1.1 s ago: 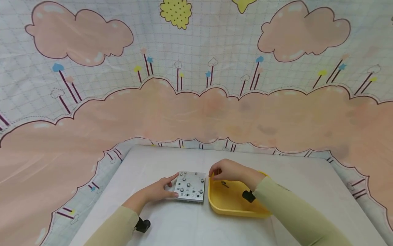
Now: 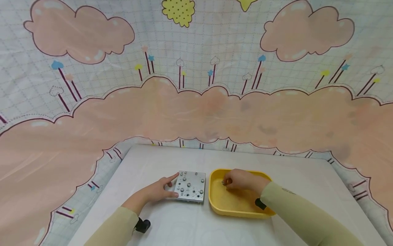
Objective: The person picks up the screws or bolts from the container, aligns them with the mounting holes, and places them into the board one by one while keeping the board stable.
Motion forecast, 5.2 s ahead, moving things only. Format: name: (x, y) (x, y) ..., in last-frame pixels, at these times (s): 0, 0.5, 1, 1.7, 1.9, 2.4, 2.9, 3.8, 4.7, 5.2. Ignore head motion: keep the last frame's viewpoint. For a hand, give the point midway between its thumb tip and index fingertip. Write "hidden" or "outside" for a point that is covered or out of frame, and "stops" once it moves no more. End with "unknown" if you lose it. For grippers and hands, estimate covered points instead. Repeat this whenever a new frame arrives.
small silver screw: (225, 184) (223, 184) (219, 185) (216, 187) (216, 186) (218, 186) (222, 184) (217, 174) (188, 175) (179, 179)
right hand: (221, 187) (218, 187) (215, 188) (212, 189) (212, 189) (214, 188) (218, 184) (212, 175) (184, 177) (175, 180)

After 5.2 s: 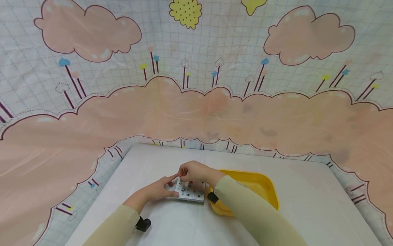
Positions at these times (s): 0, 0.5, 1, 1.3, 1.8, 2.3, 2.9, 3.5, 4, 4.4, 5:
right hand: (177, 179) (176, 180) (175, 180) (175, 180) (176, 182) (176, 181) (186, 176) (215, 182) stops

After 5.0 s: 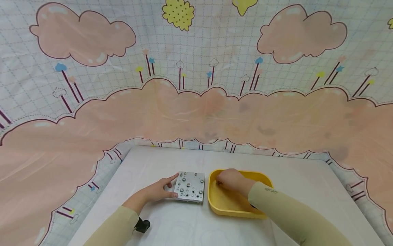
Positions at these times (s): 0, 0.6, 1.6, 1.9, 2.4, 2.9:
small silver screw: (217, 182) (217, 181) (209, 177) (202, 179) (194, 187) (193, 189)
right hand: (215, 184) (215, 186) (206, 177) (198, 179) (190, 186) (189, 189)

